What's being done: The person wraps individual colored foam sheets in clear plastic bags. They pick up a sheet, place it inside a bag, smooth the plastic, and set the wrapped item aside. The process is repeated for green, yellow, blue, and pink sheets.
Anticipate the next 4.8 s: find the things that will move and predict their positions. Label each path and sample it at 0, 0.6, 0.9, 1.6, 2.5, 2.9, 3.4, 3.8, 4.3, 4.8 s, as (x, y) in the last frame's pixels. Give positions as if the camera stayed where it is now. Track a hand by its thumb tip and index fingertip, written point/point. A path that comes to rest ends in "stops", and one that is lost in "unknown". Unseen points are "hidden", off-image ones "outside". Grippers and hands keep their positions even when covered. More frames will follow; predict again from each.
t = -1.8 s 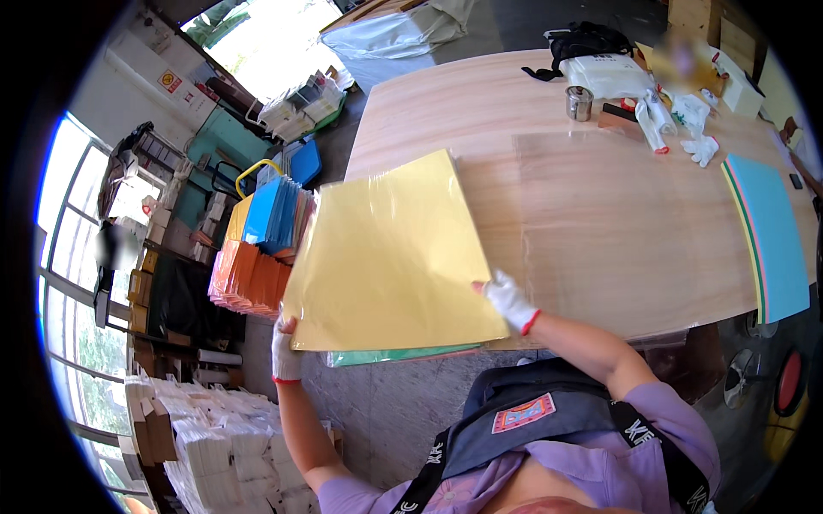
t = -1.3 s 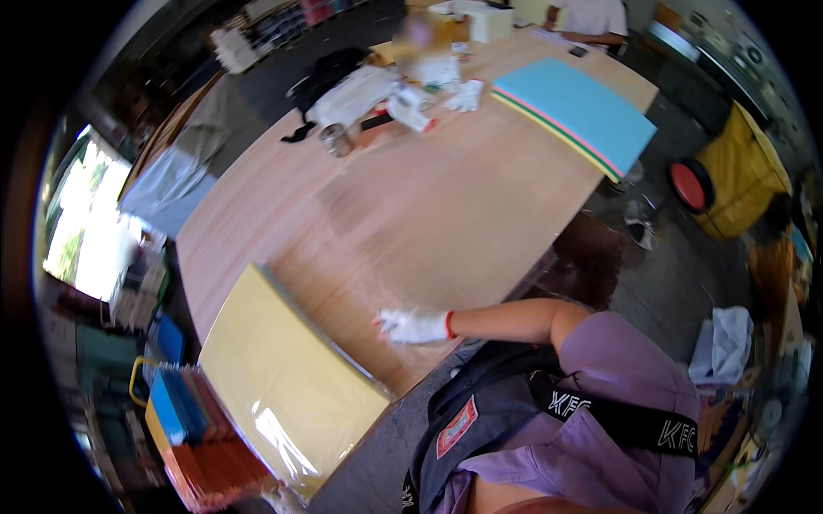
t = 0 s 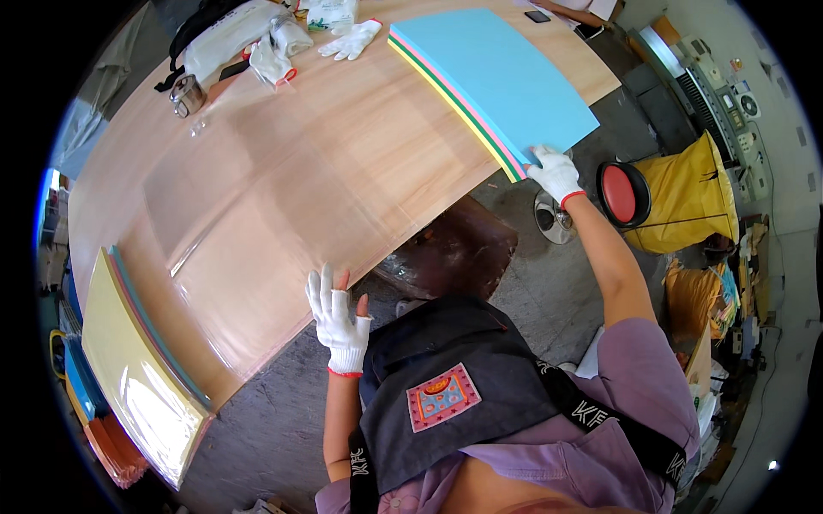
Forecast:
blue foam sheets: (499, 84) (499, 84) (496, 79) (502, 76) (506, 77) (518, 139) (516, 187) (509, 217) (478, 270) (418, 286)
clear plastic bag: (257, 231) (257, 231) (257, 231) (257, 231) (257, 231) (257, 231) (257, 231) (257, 231) (257, 231) (237, 237)
left hand: (362, 300)/(346, 276) (362, 313)/(350, 290) (363, 311)/(350, 289) (508, 204)/(507, 196) (499, 171)/(495, 163) (464, 158)/(483, 169) (501, 247)/(504, 239) (534, 310)/(517, 290) (551, 359)/(548, 345) (273, 312)/(269, 296)
right hand: (528, 166)/(536, 149) (528, 168)/(538, 149) (530, 170)/(538, 149) (535, 166)/(540, 144) (537, 152)/(532, 150) (561, 244)/(554, 239) (592, 182)/(594, 183) (548, 186)/(546, 186) (523, 259)/(522, 244) (478, 254)/(491, 239)

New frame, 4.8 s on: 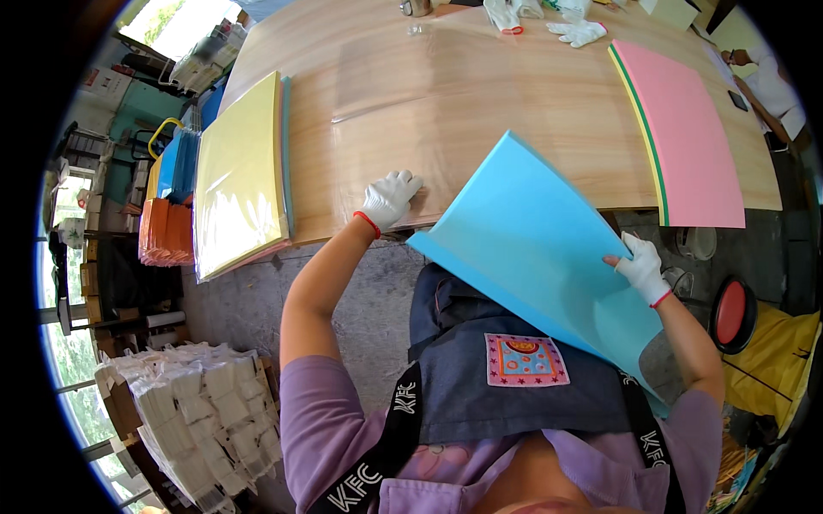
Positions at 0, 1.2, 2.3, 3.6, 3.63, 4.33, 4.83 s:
blue foam sheets: (540, 257) (550, 225) (471, 196) (448, 203) (448, 203) (440, 192) (414, 147)
clear plastic bag: (411, 128) (417, 137) (421, 80) (394, 97) (394, 97) (417, 144) (417, 148)
left hand: (408, 199)/(414, 185) (368, 187)/(367, 177) (368, 158)/(374, 159) (346, 216)/(358, 216) (347, 219)/(358, 218) (361, 273)/(370, 273) (356, 285)/(356, 272)
right hand: (605, 259)/(622, 255) (596, 220)/(611, 221) (536, 135)/(543, 148) (527, 137)/(522, 142) (530, 139)/(524, 142) (556, 208)/(552, 202) (535, 223)/(536, 235)

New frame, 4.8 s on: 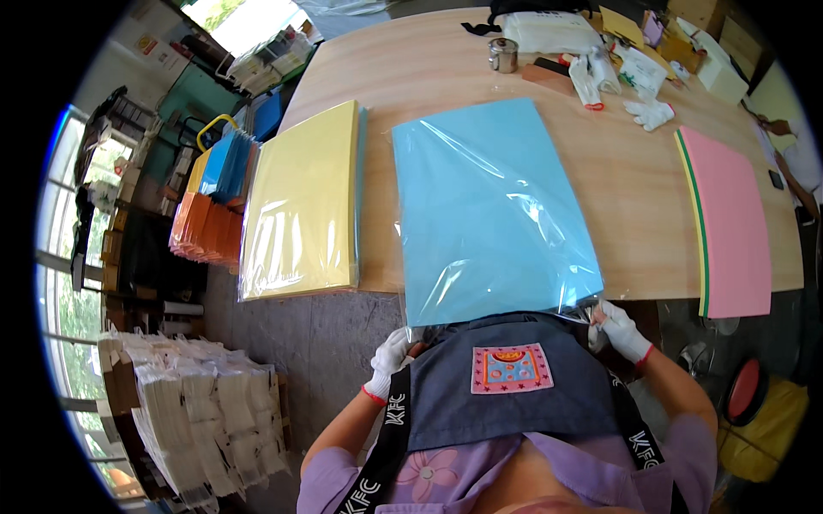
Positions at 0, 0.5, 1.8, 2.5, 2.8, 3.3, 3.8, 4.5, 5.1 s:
clear plastic bag: (491, 212) (485, 216) (485, 227) (490, 217) (494, 216) (499, 217) (498, 222) (500, 219) (488, 215)
left hand: (422, 345)/(423, 332) (416, 341)/(423, 343) (415, 339)/(420, 344) (409, 343)/(415, 346) (408, 342)/(406, 341) (429, 338)/(443, 331) (416, 346)/(429, 333) (413, 331)/(417, 325) (407, 300)/(412, 303)
right hand: (597, 309)/(596, 320) (608, 295)/(613, 288) (431, 351)/(437, 346) (537, 342)/(533, 332) (682, 388)/(686, 382) (609, 299)/(601, 281) (608, 307)/(601, 298) (601, 288)/(604, 285) (595, 256)/(603, 262)

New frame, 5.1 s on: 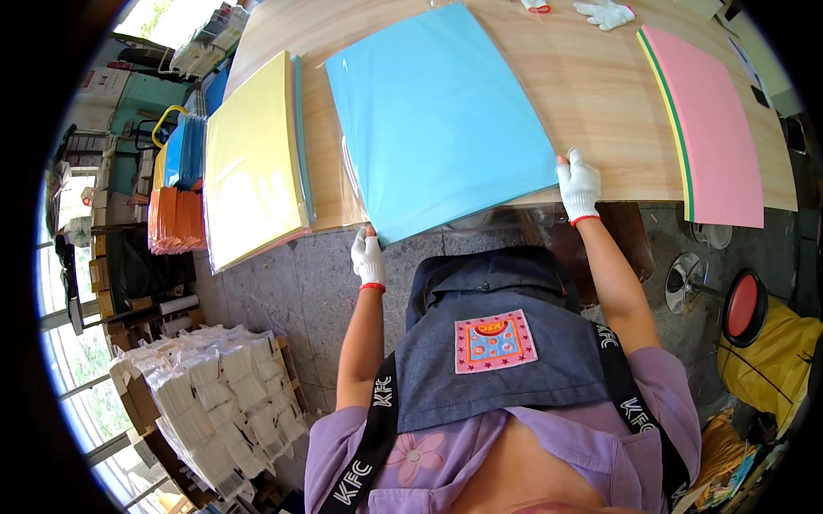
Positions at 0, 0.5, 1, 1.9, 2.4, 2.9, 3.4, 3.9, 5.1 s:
blue foam sheets: (437, 122) (445, 111) (440, 114) (402, 75) (354, 78) (225, 158) (263, 159) (263, 152) (263, 152)
clear plastic bag: (437, 126) (444, 114) (440, 114) (403, 75) (356, 79) (226, 158) (263, 159) (263, 152) (263, 152)
left hand: (369, 227)/(376, 229) (448, 200)/(446, 176) (377, 202)/(365, 199) (303, 85)/(319, 83) (249, 68)/(269, 64) (176, 211)/(184, 198) (207, 226)/(194, 214) (449, 168)/(448, 134) (506, 245)/(510, 220)
right hand: (561, 157)/(571, 162) (471, 215)/(461, 193) (533, 183)/(542, 153) (519, 105)/(522, 120) (489, 122)/(502, 112) (311, 146)/(315, 122) (358, 142)/(366, 130) (674, 222)/(688, 220) (707, 223)/(715, 215)

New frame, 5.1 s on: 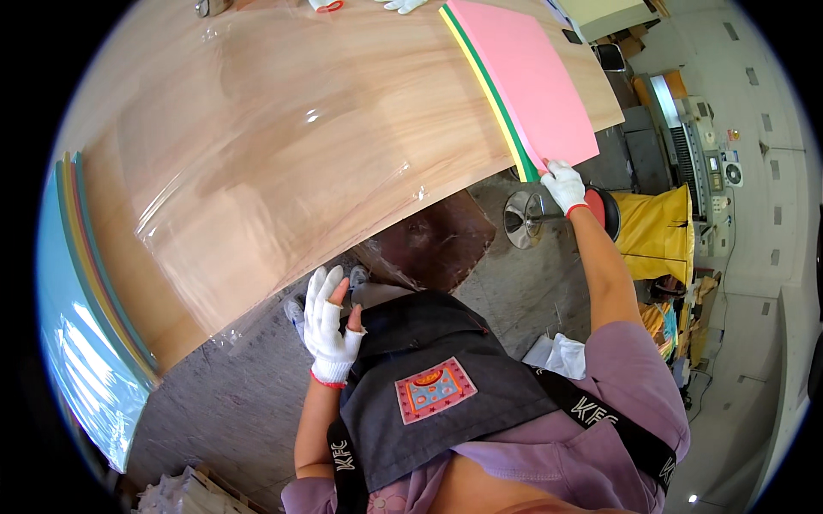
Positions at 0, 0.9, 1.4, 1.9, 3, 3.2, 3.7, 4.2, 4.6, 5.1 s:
pink foam sheets: (527, 80) (528, 78) (528, 78) (554, 91) (525, 218) (508, 232) (429, 242) (398, 268) (394, 232) (364, 211)
clear plastic bag: (244, 180) (244, 180) (244, 180) (244, 180) (244, 180) (244, 180) (215, 172) (250, 180) (222, 185) (215, 168)
left hand: (352, 306)/(344, 280) (357, 302)/(349, 274) (502, 224)/(513, 196) (504, 148)/(508, 151) (582, 311)/(549, 297) (561, 313)/(561, 311) (263, 254)/(258, 240) (230, 250)/(228, 249) (217, 272)/(217, 256) (257, 293)/(267, 262)
right hand: (542, 173)/(547, 162) (545, 172)/(551, 160) (548, 171)/(549, 151) (570, 189)/(569, 174) (536, 224)/(530, 218) (525, 243)/(517, 234) (503, 234)/(504, 216) (449, 234)/(443, 205) (459, 210)/(457, 186) (440, 187)/(446, 169)

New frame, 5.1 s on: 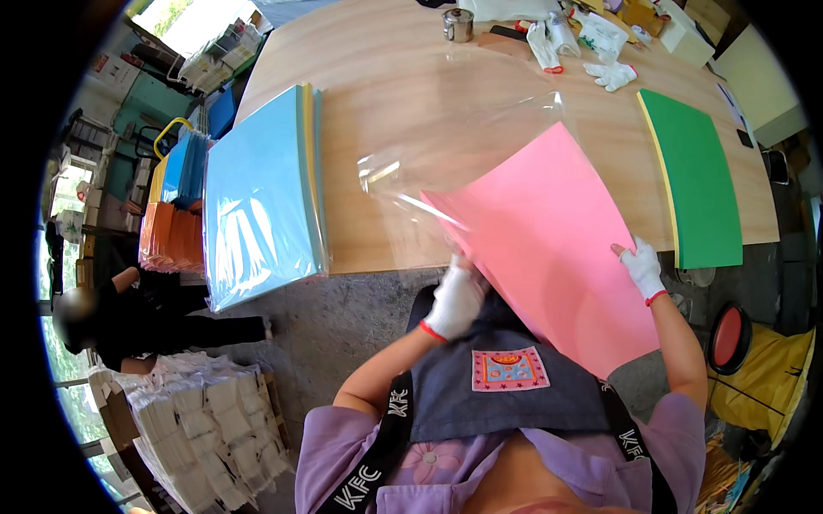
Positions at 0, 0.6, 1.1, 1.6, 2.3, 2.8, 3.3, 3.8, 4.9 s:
pink foam sheets: (553, 244) (510, 226) (470, 251) (471, 253) (473, 236) (463, 196) (456, 177) (447, 179) (447, 179)
clear plastic bag: (457, 161) (461, 122) (438, 137) (449, 167) (464, 189) (464, 185) (455, 174) (450, 187) (440, 188)
left hand: (465, 253)/(477, 240) (431, 200)/(436, 193) (381, 246)/(387, 238) (387, 254)/(394, 243) (392, 288)/(400, 281) (374, 297)/(384, 296) (367, 283)/(373, 281) (373, 310)/(378, 308) (380, 308)/(384, 311)
right hand: (614, 247)/(623, 235) (580, 181)/(586, 187) (545, 168)/(541, 156) (551, 174)/(548, 178) (572, 228)/(568, 228) (575, 256)/(575, 260) (574, 256)/(572, 260) (514, 271)/(524, 256) (601, 243)/(591, 247)

